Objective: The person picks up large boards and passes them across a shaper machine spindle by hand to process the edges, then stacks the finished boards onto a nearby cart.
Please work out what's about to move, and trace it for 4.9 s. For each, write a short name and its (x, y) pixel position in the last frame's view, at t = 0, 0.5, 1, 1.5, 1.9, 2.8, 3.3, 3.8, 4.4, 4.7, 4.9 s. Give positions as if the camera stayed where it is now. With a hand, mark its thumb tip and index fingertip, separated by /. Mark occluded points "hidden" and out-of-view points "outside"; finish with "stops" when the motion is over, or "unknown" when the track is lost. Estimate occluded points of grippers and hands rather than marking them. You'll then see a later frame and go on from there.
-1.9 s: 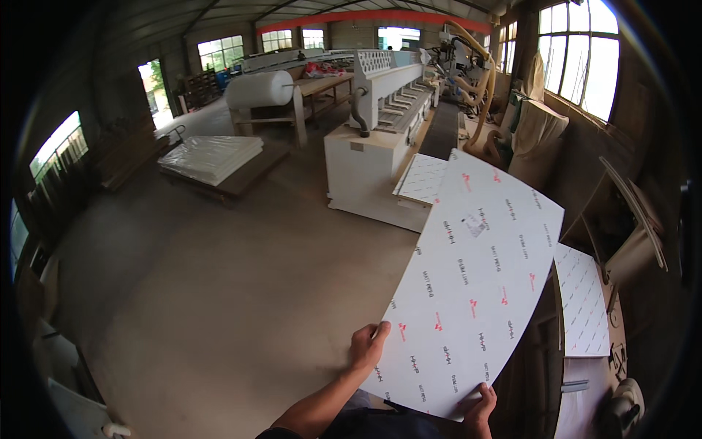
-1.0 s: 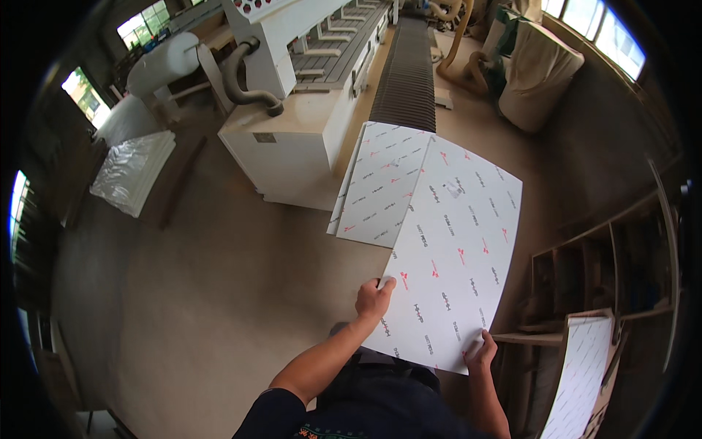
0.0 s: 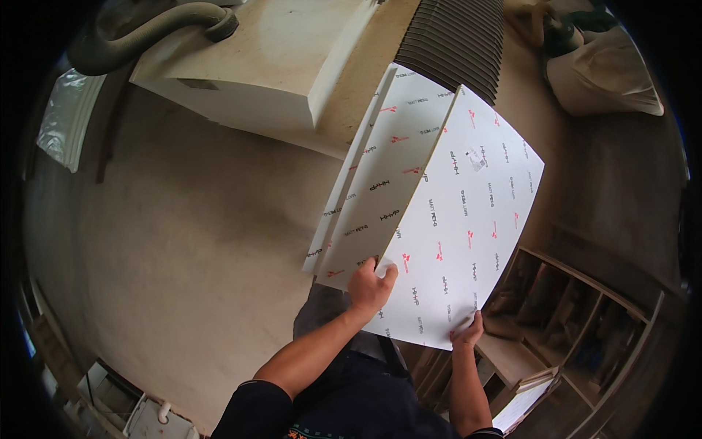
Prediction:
white board with printed protective film: (461, 214) (460, 227) (474, 284) (483, 301) (485, 308) (483, 310) (483, 303) (496, 305) (514, 390) stops
white board with printed protective film: (522, 404) (522, 404) (522, 404) (522, 404) (522, 404) (522, 404) (522, 404) (522, 404) (522, 404) (506, 436) (502, 432)
left hand: (393, 267)/(384, 265) (390, 278)/(381, 278) (382, 310)/(368, 307) (377, 336)/(352, 317) (366, 320)/(365, 316) (364, 311)/(370, 304) (357, 311)/(335, 289) (356, 313)/(329, 280) (464, 375)/(476, 366) (500, 417)/(509, 408) (514, 413)/(526, 404)
right hand: (478, 310)/(469, 306) (473, 318)/(465, 314) (467, 337)/(463, 332) (447, 350)/(450, 343) (461, 341)/(454, 342) (461, 338)/(449, 338) (454, 345)/(464, 337) (440, 359)/(455, 347) outside outside outside

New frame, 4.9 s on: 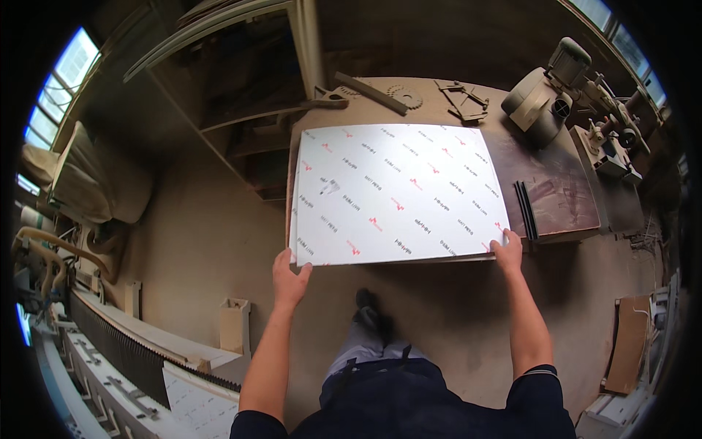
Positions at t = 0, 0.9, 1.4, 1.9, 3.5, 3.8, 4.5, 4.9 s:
white board with printed protective film: (397, 193) (393, 192) (415, 175) (395, 209) (566, 371) (598, 358) (639, 262) (650, 225)
left hand: (307, 267)/(289, 251) (287, 211)/(290, 234) (267, 299)/(289, 322) outside outside outside unknown
right hand: (496, 242)/(507, 230) (509, 247)/(506, 252) (538, 221)/(521, 214) (520, 225)/(501, 216) (624, 239)/(617, 245) (642, 234)/(638, 250) (645, 254)/(640, 246) (655, 262)/(655, 254)

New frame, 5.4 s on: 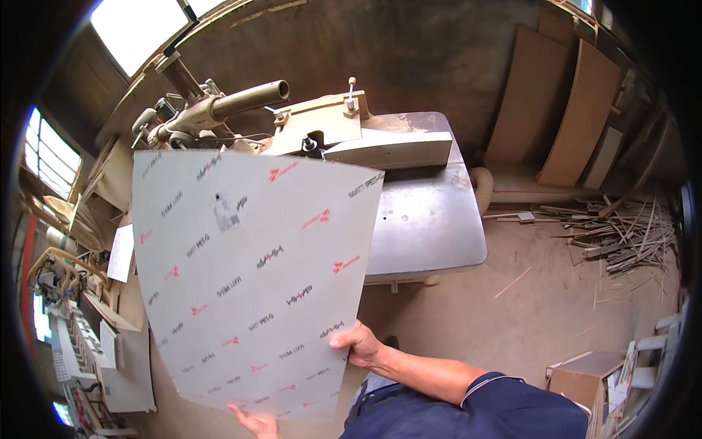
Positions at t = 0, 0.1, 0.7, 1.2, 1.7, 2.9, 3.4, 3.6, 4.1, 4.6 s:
white board with printed protective film: (254, 280) (267, 300) (416, 285) (418, 263) (414, 259) (384, 248) (367, 246) (361, 249) (347, 249) (327, 251)
left hand: (221, 410)/(231, 392) (238, 407)/(247, 389) (367, 408)/(371, 398) (394, 380)/(399, 370) (396, 336)/(374, 355) unknown
right hand: (332, 345)/(319, 330) (346, 347)/(333, 334) (496, 266)/(495, 274) (480, 199)/(479, 195) (453, 201)/(436, 181) (437, 206)/(418, 185) (418, 205)/(401, 185) (411, 205)/(395, 185) (395, 206)/(380, 185) (376, 207)/(362, 186)

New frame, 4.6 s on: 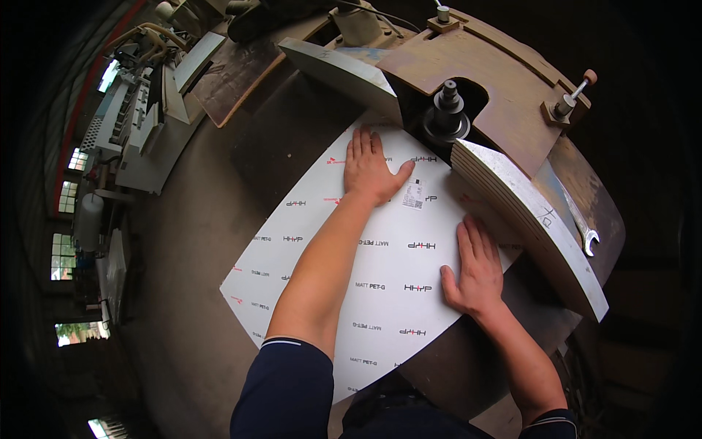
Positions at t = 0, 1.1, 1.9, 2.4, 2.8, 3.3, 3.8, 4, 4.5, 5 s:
white board with printed protective film: (353, 252) (334, 211) (338, 190) (309, 174) (301, 187) (305, 180) (221, 147) (192, 125) (144, 152) (151, 137)
left hand: (408, 163)/(372, 130) (372, 126)/(341, 100) (357, 108)/(330, 87) (343, 94)/(317, 78) (293, 136)/(273, 120) (255, 169)/(258, 179) (176, 169)/(188, 179) (155, 166)/(166, 173) (138, 188)/(143, 191) (143, 166)/(145, 169)
right hand: (452, 268)/(466, 226) (411, 214)/(425, 175) (387, 185)/(403, 151) (369, 162)/(380, 130) (382, 160)/(384, 129) (363, 283)/(384, 278) (278, 220)/(288, 218) (250, 175)/(256, 176) (169, 135)/(172, 138) (166, 125)/(169, 128)

